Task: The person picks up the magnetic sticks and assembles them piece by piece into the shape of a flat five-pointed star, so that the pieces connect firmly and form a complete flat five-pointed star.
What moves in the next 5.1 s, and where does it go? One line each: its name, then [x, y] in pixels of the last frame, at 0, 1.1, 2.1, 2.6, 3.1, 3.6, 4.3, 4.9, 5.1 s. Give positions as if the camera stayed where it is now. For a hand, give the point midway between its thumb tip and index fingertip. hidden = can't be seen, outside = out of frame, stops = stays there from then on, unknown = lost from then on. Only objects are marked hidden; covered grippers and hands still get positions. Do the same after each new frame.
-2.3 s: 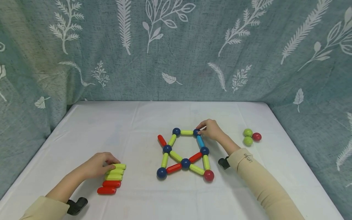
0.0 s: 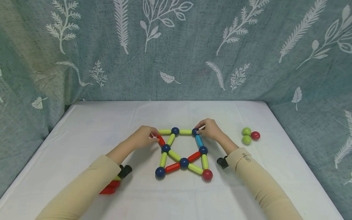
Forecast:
lime green magnetic stick: [164, 132] [168, 131] [192, 130] stops
lime green magnetic ball: [247, 140] [247, 140] [247, 140] [247, 140] [246, 141] [238, 140] [205, 128] [186, 124] [187, 124]
left hand: [153, 138] [152, 166] [150, 139] stops
right hand: [189, 130] [191, 134] [198, 158] [212, 143] [238, 135] [228, 138] [197, 126] [180, 122] [181, 122]

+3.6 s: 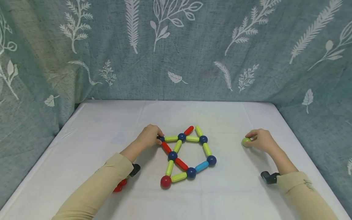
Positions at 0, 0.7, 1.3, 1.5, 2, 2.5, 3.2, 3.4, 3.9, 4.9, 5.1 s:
lime green magnetic stick: [199, 131] [199, 131] [199, 131] [199, 131] [199, 131] [199, 131] [199, 131] [199, 131] [197, 130] [171, 133] [170, 134]
lime green magnetic ball: [246, 142] [212, 129] [193, 124] [194, 124] [194, 124] [194, 124] [194, 125] [194, 125] [192, 123] [160, 133] [159, 135]
right hand: [235, 140] [203, 126] [186, 122] [187, 122] [187, 123] [187, 124] [198, 140] [202, 151] [205, 156] [196, 132] [195, 132]

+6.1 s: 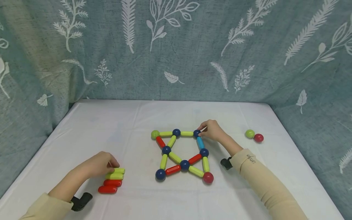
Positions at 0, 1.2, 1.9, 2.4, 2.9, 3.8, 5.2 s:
lime green magnetic stick: [166, 134] [166, 134] [166, 134] [166, 134] [166, 134] [166, 134] [157, 148]
lime green magnetic stick: [117, 171] [175, 124] [183, 125] [183, 126] [182, 126] [182, 126] [164, 131]
lime green magnetic ball: [155, 135] [155, 135] [155, 135] [155, 135] [156, 134] [155, 135] [148, 159]
left hand: [112, 168] [166, 124] [175, 125] [173, 126] [155, 131] [153, 132] [146, 154]
right hand: [191, 132] [191, 132] [191, 132] [191, 132] [191, 132] [196, 151] [208, 149]

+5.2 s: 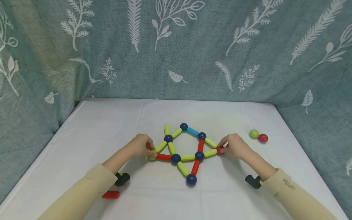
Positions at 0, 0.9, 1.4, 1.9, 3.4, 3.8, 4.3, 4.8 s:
lime green magnetic stick: [161, 147] [166, 158] stops
lime green magnetic stick: [167, 130] [162, 140] stops
lime green magnetic stick: [120, 174] [120, 174] [120, 174] [121, 174] [167, 131] stops
lime green magnetic ball: [151, 157] [162, 172] stops
left hand: [150, 152] [158, 168] [132, 161] [115, 173] [160, 128] [160, 129] [160, 142] [160, 169]
right hand: [212, 148] [210, 135] stops

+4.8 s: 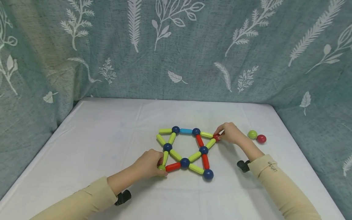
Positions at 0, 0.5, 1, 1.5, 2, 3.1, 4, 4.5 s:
lime green magnetic stick: [165, 158] [163, 155] [163, 142] [167, 137] stops
lime green magnetic stick: [161, 140] [164, 137] [176, 129] [183, 128] stops
lime green magnetic stick: [166, 131] [171, 129] [186, 127] [193, 128] stops
lime green magnetic ball: [161, 170] [157, 165] [153, 145] [157, 138] stops
lime green magnetic ball: [252, 134] [252, 134] [252, 134] [252, 134] hidden [239, 127] [191, 116] [188, 121]
left hand: [158, 169] [153, 164] [149, 145] [153, 138] stops
right hand: [209, 136] [212, 145] [211, 169] [206, 178] [235, 137] [229, 125] [184, 116] [180, 120]

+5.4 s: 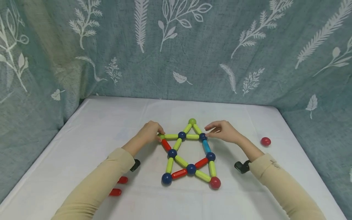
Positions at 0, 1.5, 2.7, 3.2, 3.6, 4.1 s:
lime green magnetic stick: [172, 136] [165, 145] [169, 161] stops
lime green magnetic stick: [188, 128] [176, 130] [165, 142] stops
lime green magnetic stick: [197, 129] [184, 127] [170, 133] stops
lime green magnetic ball: [161, 137] [156, 150] [165, 174] stops
lime green magnetic ball: [192, 122] [176, 123] [159, 135] stops
red magnetic stick: [122, 180] [122, 180] [122, 180] [120, 179] [130, 163] [170, 125]
left hand: [157, 137] [151, 150] [138, 166] [114, 177] [124, 163] [162, 127]
right hand: [198, 132] [214, 163] [213, 139] stops

